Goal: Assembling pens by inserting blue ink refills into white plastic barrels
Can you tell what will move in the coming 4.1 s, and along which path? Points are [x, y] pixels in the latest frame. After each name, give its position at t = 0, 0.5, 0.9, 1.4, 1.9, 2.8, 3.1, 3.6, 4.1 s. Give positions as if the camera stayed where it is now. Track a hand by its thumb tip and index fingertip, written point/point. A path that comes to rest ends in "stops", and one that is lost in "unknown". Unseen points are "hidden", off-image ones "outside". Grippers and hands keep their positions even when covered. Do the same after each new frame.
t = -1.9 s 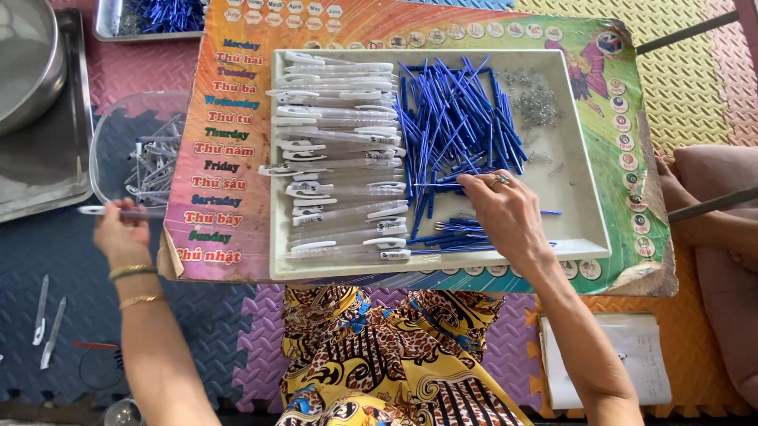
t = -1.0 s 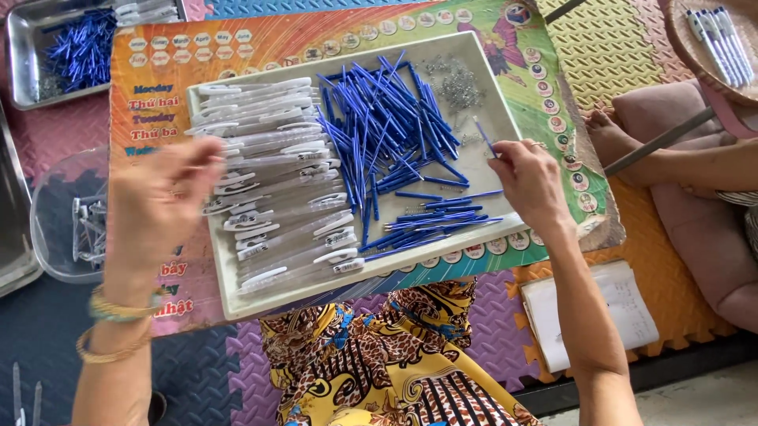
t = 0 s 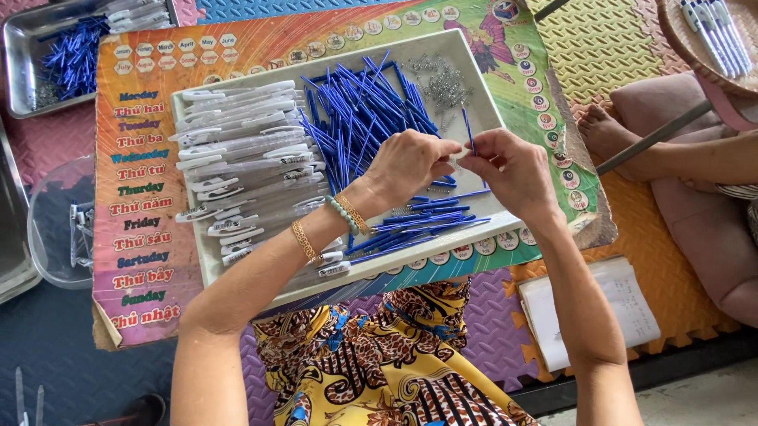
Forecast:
white translucent pen barrel: hidden hidden hidden [275, 172] [268, 167] [279, 177] [275, 174] [281, 178] [305, 188]
thin blue ink refill: [474, 147] [468, 156] [459, 164] [425, 171] [360, 167] [330, 165] hidden hidden hidden
dark blue push rod: [407, 197] [407, 197] [407, 197] [407, 197] hidden hidden hidden hidden [359, 183]
left hand: [452, 166]/[456, 156] [424, 144]/[431, 138] [419, 160]/[426, 155] [278, 185]/[279, 168] [262, 176]/[261, 164] [286, 180]/[284, 171] [284, 180]/[279, 164] [283, 180]/[284, 156] [330, 201]/[327, 193]
right hand: [465, 161]/[469, 147] [478, 165]/[473, 155] [469, 167]/[461, 164] [430, 176]/[423, 167] [369, 166]/[363, 165] [347, 161]/[337, 164] [346, 193]/[346, 189] [356, 198]/[347, 195] [354, 195]/[354, 176]

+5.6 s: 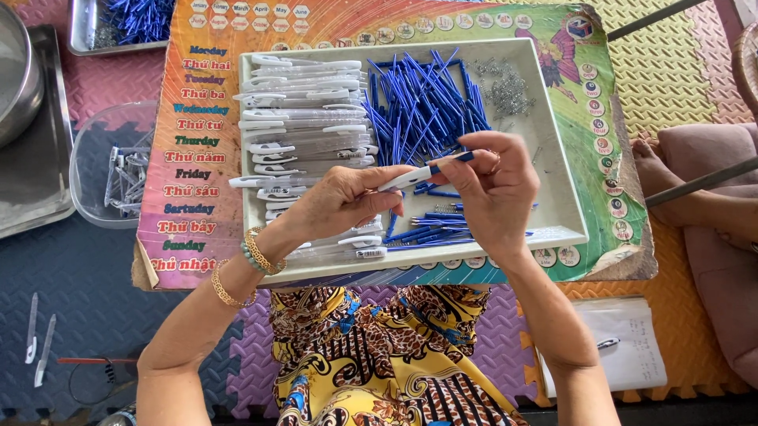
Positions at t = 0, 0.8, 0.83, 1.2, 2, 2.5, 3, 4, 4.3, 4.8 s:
white translucent pen barrel: [385, 186] [394, 185] [394, 185] [400, 188] [383, 197] [384, 201] [381, 205] [377, 202] [377, 197] [381, 184]
dark blue push rod: [448, 163] [444, 170] [444, 170] [449, 173] [458, 179] [463, 169] [471, 176] [462, 177] [467, 176] [469, 172]
left hand: [394, 201]/[414, 166] [400, 203]/[422, 167] [399, 203]/[422, 168] [406, 204]/[427, 165] [377, 198]/[404, 180] [397, 209]/[418, 180] [393, 211]/[415, 188] [395, 212]/[411, 181] [395, 214]/[414, 183] [393, 196]/[403, 166]
right hand: [447, 163]/[458, 147] [456, 160]/[441, 157] [457, 162]/[438, 156] [459, 158]/[439, 162] [515, 155]/[495, 197] [502, 161]/[482, 153] [486, 174]/[483, 165] [471, 175]/[481, 171] [475, 174]/[484, 172] [477, 170]/[484, 164]

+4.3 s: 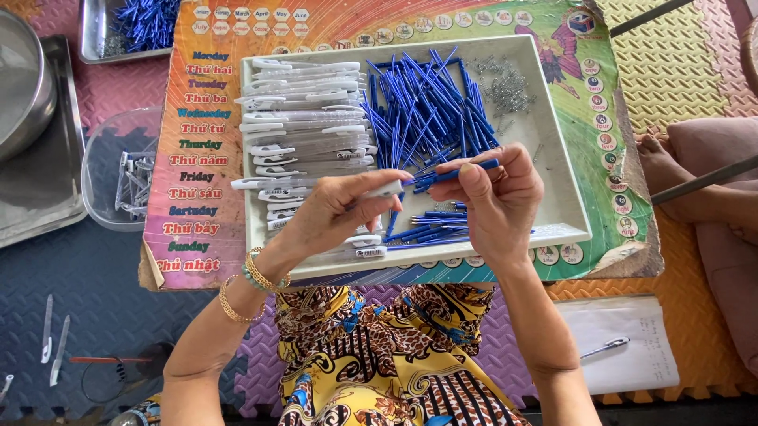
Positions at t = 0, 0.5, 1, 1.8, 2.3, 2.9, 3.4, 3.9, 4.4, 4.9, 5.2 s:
white translucent pen barrel: [373, 194] [377, 181] [377, 193] [375, 195] [375, 192] [382, 190] [18, 209] [122, 211] [122, 196] [122, 180] [122, 180]
thin blue ink refill: hidden hidden hidden hidden hidden hidden hidden hidden hidden [635, 136] [644, 158]
dark blue push rod: [462, 172] [463, 168] [438, 171] [430, 176] [430, 175] [433, 181] [435, 186] [416, 182] hidden hidden hidden
left hand: [392, 211]/[410, 180] [388, 193]/[398, 163] [393, 201]/[407, 169] [394, 207]/[402, 180] [394, 202]/[403, 175] [401, 201]/[407, 175] outside [118, 193]/[89, 201] [111, 128]/[88, 102] [503, 155]/[512, 152] [538, 147]/[538, 145]
right hand: [470, 169]/[479, 167] [471, 165]/[479, 159] [436, 168]/[451, 161] [427, 175]/[431, 167] [428, 172]/[430, 165] [423, 183]/[417, 170] [455, 172]/[454, 163] [427, 174]/[422, 156] [410, 165]/[421, 160] [610, 135]/[613, 134] [625, 155]/[627, 157]

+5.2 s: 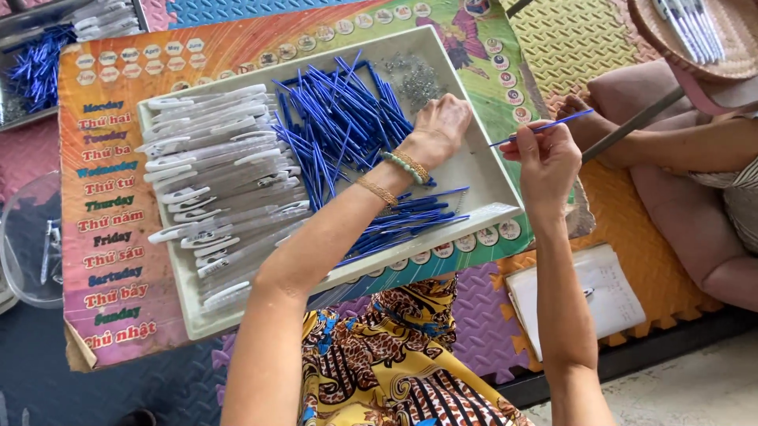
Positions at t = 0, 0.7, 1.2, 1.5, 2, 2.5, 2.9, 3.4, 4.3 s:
white translucent pen barrel: hidden hidden hidden hidden [249, 211] [158, 187] [226, 183] [240, 182] [300, 195]
thin blue ink refill: [541, 128] [519, 136] [511, 136] [484, 143] [439, 162] [388, 195] [374, 218] [368, 201] hidden
left hand: [457, 132]/[457, 130] [447, 153]/[460, 145] [427, 155]/[442, 136] [426, 163]/[438, 137] [235, 226]/[233, 213] [178, 196]/[167, 186] [209, 172]/[208, 167] [217, 177]/[217, 170] [307, 211]/[301, 187]
right hand: [524, 128]/[527, 130] [504, 135]/[505, 134] [500, 135]/[498, 134] [466, 145]/[465, 145] [422, 163]/[423, 164] [360, 200]/[364, 197] [338, 215]/[351, 211] [331, 203]/[342, 199] [342, 200]/[337, 176]

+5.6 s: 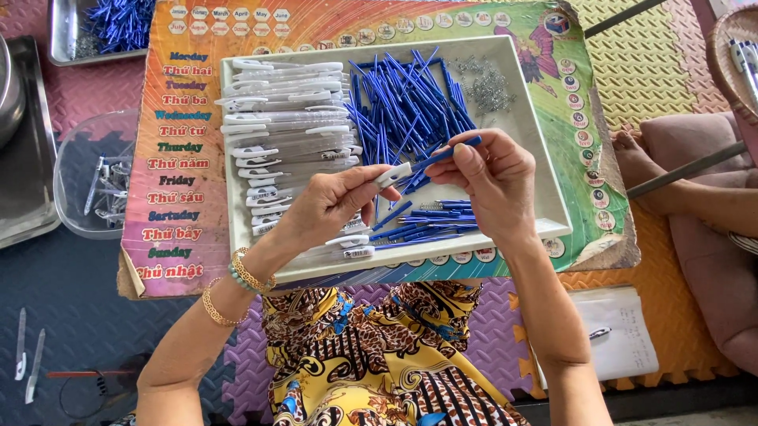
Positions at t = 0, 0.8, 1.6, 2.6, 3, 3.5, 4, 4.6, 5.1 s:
white translucent pen barrel: [377, 183] [358, 189] [350, 190] [350, 189] [346, 188] [349, 192] [352, 191] [364, 185] [366, 180]
dark blue push rod: [447, 154] [421, 159] [414, 165] [409, 168] [419, 163] [415, 171] [413, 174] [419, 168] hidden
left hand: [376, 188]/[395, 169] [365, 200]/[379, 173] [358, 202]/[370, 178] [358, 199]/[370, 175] [354, 198]/[366, 174] [358, 201]/[371, 176] [359, 200]/[373, 177] [371, 193]/[385, 169] [374, 192]/[389, 166]
right hand: [462, 147]/[453, 143] [431, 150]/[433, 136] [418, 164]/[413, 152] [413, 165]/[410, 163] [436, 154]/[431, 155] [419, 167]/[415, 164] [414, 171]/[415, 169] [412, 164]/[416, 159] [409, 169]/[403, 158]

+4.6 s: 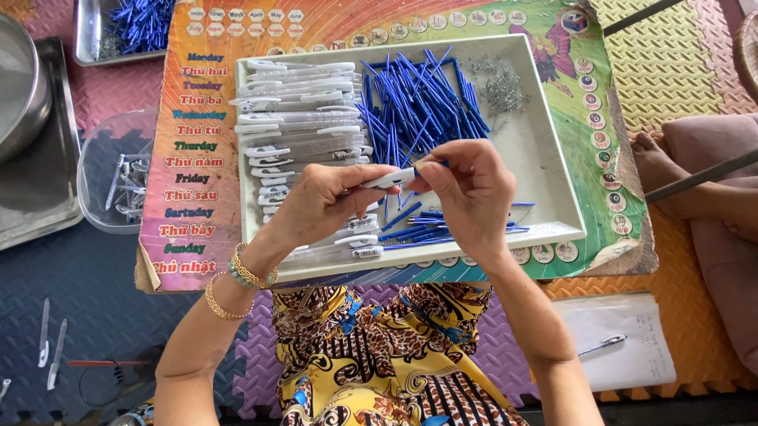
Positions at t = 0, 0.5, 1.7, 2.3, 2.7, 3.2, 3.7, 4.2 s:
white translucent pen barrel: [373, 185] [375, 180] [389, 185] [374, 185] [370, 184] [367, 184] [372, 185] [380, 185]
dark blue push rod: [429, 168] hidden [432, 173] [446, 162] [439, 161] [435, 164] [434, 169] hidden
right hand: [422, 164]/[426, 159] [418, 169]/[412, 158] [443, 163]/[434, 162] [488, 145]/[478, 148] [467, 155]/[463, 138] [447, 162]/[442, 151] [437, 170]/[434, 161] [423, 191]/[419, 164]

